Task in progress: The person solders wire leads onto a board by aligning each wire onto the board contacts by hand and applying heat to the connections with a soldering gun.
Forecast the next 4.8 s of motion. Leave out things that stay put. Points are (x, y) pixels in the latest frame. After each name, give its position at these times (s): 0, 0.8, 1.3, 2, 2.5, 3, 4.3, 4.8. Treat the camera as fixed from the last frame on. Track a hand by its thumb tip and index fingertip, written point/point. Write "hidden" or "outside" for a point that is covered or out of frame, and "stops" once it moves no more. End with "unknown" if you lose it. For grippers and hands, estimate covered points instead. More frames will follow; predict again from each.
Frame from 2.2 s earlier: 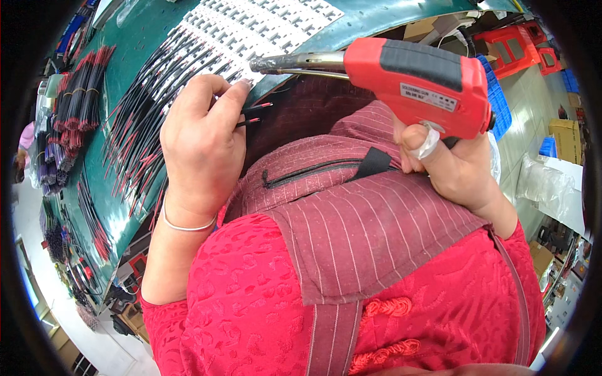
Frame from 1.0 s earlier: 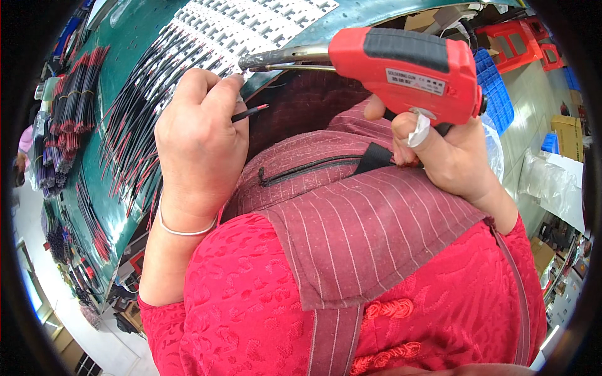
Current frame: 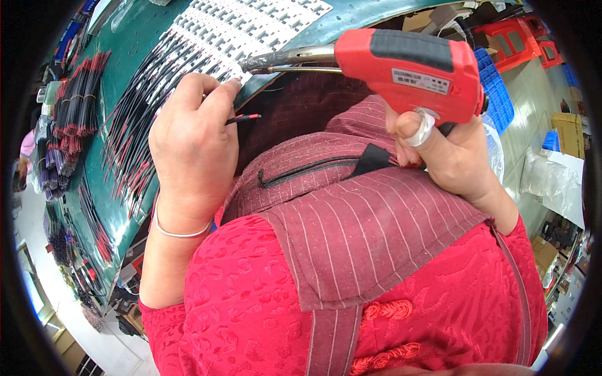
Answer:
red soldering gun: (411, 75) (403, 78) (431, 64) hidden hidden (506, 11) (455, 21) (463, 16)
handful of black and red wire leads: (95, 222) (95, 222) (95, 222) (95, 222) (95, 222) (91, 204) (93, 190) (88, 194)
single black and red wire lead: (234, 119) (232, 117) (232, 115) (217, 121) (134, 150) hidden hidden hidden
left hand: (221, 109)/(234, 85) (211, 105)/(234, 83) (214, 103)/(233, 83) (203, 111)/(209, 87) (136, 136)/(113, 119) (93, 212)/(82, 208) (94, 202)/(92, 198) (86, 204)/(79, 198)
right hand: (399, 126)/(386, 110) (393, 124)/(381, 110) (417, 102)/(399, 93) unknown

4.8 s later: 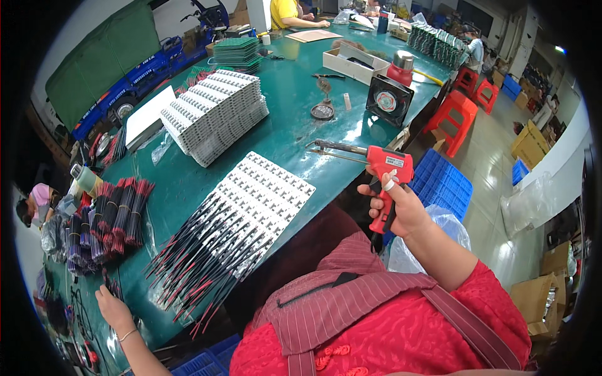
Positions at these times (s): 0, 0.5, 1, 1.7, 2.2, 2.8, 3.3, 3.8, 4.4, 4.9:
red soldering gun: (388, 165) (389, 167) (384, 167) (399, 154) (407, 153) (387, 151) (374, 150) (337, 140) (293, 149) (277, 157)
handful of black and red wire leads: (112, 290) (114, 289) (106, 293) (85, 291) (106, 292) (109, 277) (116, 266) (176, 203) (214, 198) (217, 202)
left hand: (109, 296)/(102, 287) (108, 295)/(104, 286) (110, 293)/(107, 290) (80, 273)/(81, 273) (89, 276)/(89, 271) (102, 257)/(99, 243) (116, 241)/(114, 236) (176, 197)/(187, 184) (209, 199)/(221, 181) (212, 203)/(224, 184)
right hand: (387, 175)/(372, 168) (387, 177)/(373, 170) (381, 177)/(366, 171) (401, 164)/(385, 154) (409, 165)/(390, 154) (388, 163)/(373, 152) (376, 163)/(361, 154) (340, 152)/(327, 147) (289, 173)/(285, 172) (276, 177)/(270, 174)

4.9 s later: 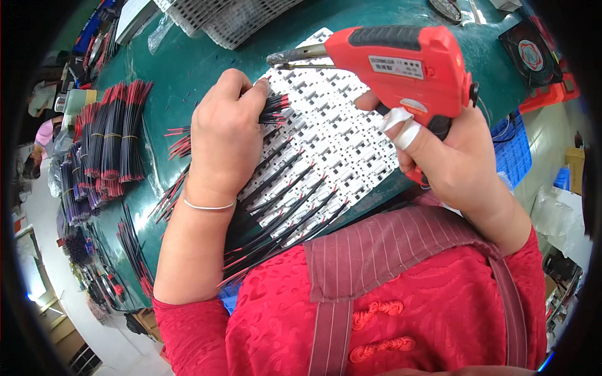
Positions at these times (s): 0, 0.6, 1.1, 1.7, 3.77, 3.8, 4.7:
red soldering gun: (401, 70) (389, 74) (383, 76) (400, 70) (435, 97) (436, 97) (422, 99)
left hand: (244, 112)/(267, 82) (254, 102)/(264, 86) (253, 103)/(264, 87) (249, 109)/(263, 85) (248, 108)/(267, 74) (248, 106)/(267, 72) (249, 120)/(268, 93)
right hand: (394, 115)/(374, 95) (378, 125)/(366, 99) (373, 123)/(366, 103) (387, 116)/(374, 103) (414, 145)/(401, 124) (415, 144)/(402, 124) (403, 149)/(393, 130)

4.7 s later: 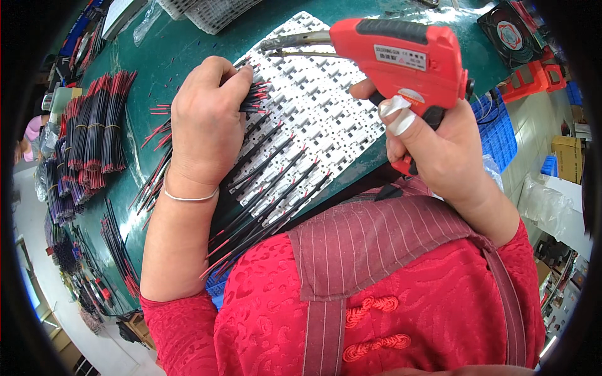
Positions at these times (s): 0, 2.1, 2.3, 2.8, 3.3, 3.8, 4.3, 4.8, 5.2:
red soldering gun: (399, 62) (377, 66) (388, 62) (393, 64) (385, 67) (395, 65) (413, 74) (427, 84) (428, 87)
handful of black and red wire leads: (235, 102) (239, 103) (240, 104) (232, 101) (228, 103) (229, 103) (202, 101) (232, 107) (246, 116)
left hand: (230, 99)/(249, 71) (236, 96)/(254, 74) (237, 96)/(255, 75) (227, 96)/(250, 73) (225, 94)/(249, 73) (228, 91)/(251, 76) (207, 90)/(235, 63) (221, 94)/(248, 53) (241, 110)/(262, 82)
right hand: (384, 109)/(373, 95) (367, 111)/(358, 93) (373, 109)/(365, 96) (379, 110)/(367, 89) (374, 105)/(362, 91) (380, 109)/(368, 93) (395, 120)/(386, 96) (406, 133)/(396, 108) (408, 134)/(397, 110)

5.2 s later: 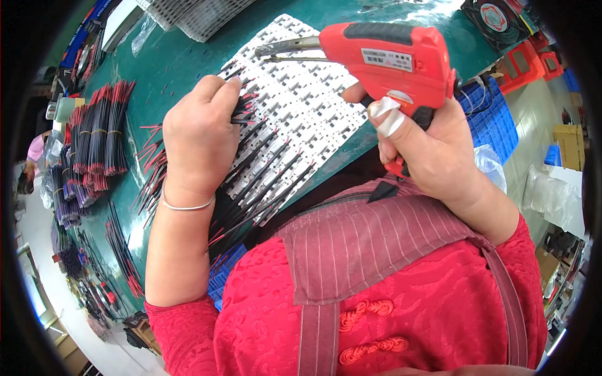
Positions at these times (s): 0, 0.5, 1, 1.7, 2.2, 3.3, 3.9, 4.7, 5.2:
red soldering gun: (388, 64) (387, 64) (381, 71) (359, 70) (360, 69) (363, 67) (368, 64) (365, 68) (381, 61)
left hand: (224, 110)/(240, 82) (223, 110)/(244, 81) (227, 112)/(248, 80) (232, 110)/(243, 83) (235, 112)/(242, 83) (239, 115)/(243, 86) (241, 114)/(243, 88) (215, 106)/(237, 80) (215, 106)/(238, 81)
right hand: (373, 112)/(362, 92) (372, 110)/(360, 92) (373, 113)/(359, 95) (353, 117)/(339, 86) (350, 113)/(342, 98) (352, 116)/(343, 96) (351, 112)/(345, 93) (352, 115)/(344, 95) (359, 111)/(355, 91)

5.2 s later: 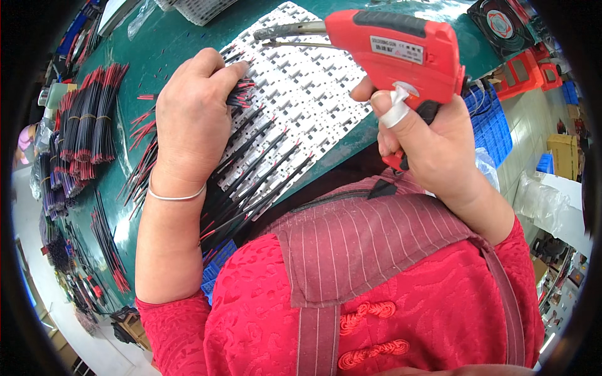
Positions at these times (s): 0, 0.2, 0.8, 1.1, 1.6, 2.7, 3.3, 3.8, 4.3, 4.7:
red soldering gun: (397, 55) (398, 61) (407, 72) (409, 77) (412, 78) (394, 77) (398, 75) (405, 79) (397, 77) (393, 77)
handful of black and red wire leads: (226, 98) (220, 98) (224, 107) (227, 110) (228, 104) (237, 103) (238, 104) (231, 101) (235, 103) (236, 103)
left hand: (213, 91)/(240, 66) (212, 86)/(238, 59) (213, 101)/(244, 63) (226, 99)/(247, 75) (227, 99)/(246, 70) (240, 102)/(256, 75) (240, 99)/(256, 76) (235, 98)/(254, 73) (239, 102)/(255, 74) (243, 102)/(257, 75)
right hand: (371, 103)/(366, 83) (376, 106)/(368, 88) (385, 115)/(372, 97) (390, 120)/(374, 102) (393, 124)/(381, 99) (377, 123)/(368, 99) (380, 119)/(371, 94) (388, 122)/(377, 116) (383, 117)/(367, 97) (378, 117)/(366, 104)

